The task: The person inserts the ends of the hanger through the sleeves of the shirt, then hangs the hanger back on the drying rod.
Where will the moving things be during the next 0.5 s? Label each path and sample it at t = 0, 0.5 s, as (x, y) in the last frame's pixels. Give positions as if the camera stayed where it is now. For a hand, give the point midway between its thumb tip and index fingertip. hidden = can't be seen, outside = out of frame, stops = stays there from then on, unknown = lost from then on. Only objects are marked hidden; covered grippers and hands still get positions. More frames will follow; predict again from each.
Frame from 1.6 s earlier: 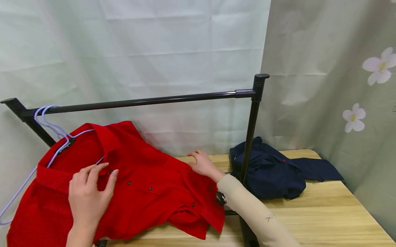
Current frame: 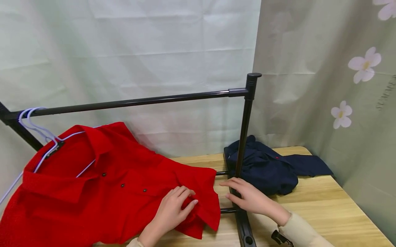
left hand: (189, 201) (197, 198)

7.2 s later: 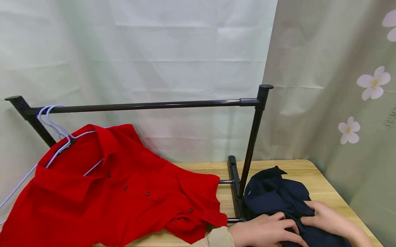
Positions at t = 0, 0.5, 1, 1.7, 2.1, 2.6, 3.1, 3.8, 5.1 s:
navy blue shirt: (286, 206) (300, 193) (306, 184) (285, 179) (268, 176) (232, 156) (220, 166) (222, 195) (222, 211)
left hand: (290, 246) (299, 230) (300, 222) (267, 207) (239, 198) (193, 174) (184, 183) (194, 209) (196, 223)

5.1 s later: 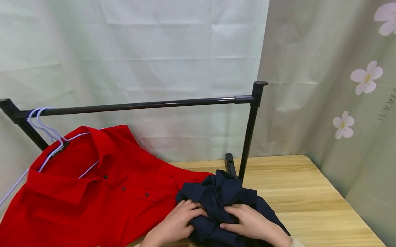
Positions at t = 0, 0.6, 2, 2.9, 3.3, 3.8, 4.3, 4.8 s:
navy blue shirt: (220, 209) (220, 208) (218, 209) (214, 212) (215, 212) (214, 210) (212, 199) (211, 205)
left hand: (194, 222) (195, 226) (180, 189) (180, 196) (181, 198) (177, 190) (156, 168) (128, 164)
right hand: (216, 225) (226, 223) (225, 182) (219, 206) (221, 205) (227, 197) (244, 183) (254, 191)

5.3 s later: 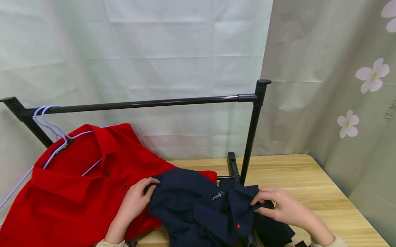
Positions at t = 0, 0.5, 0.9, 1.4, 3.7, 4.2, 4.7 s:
navy blue shirt: (212, 211) (213, 214) (213, 215) (213, 215) (219, 214) (216, 204) (212, 182)
left hand: (150, 184) (156, 195) (154, 194) (159, 193) (179, 221) (166, 186) (158, 143)
right hand: (249, 210) (250, 227) (252, 229) (251, 199) unknown

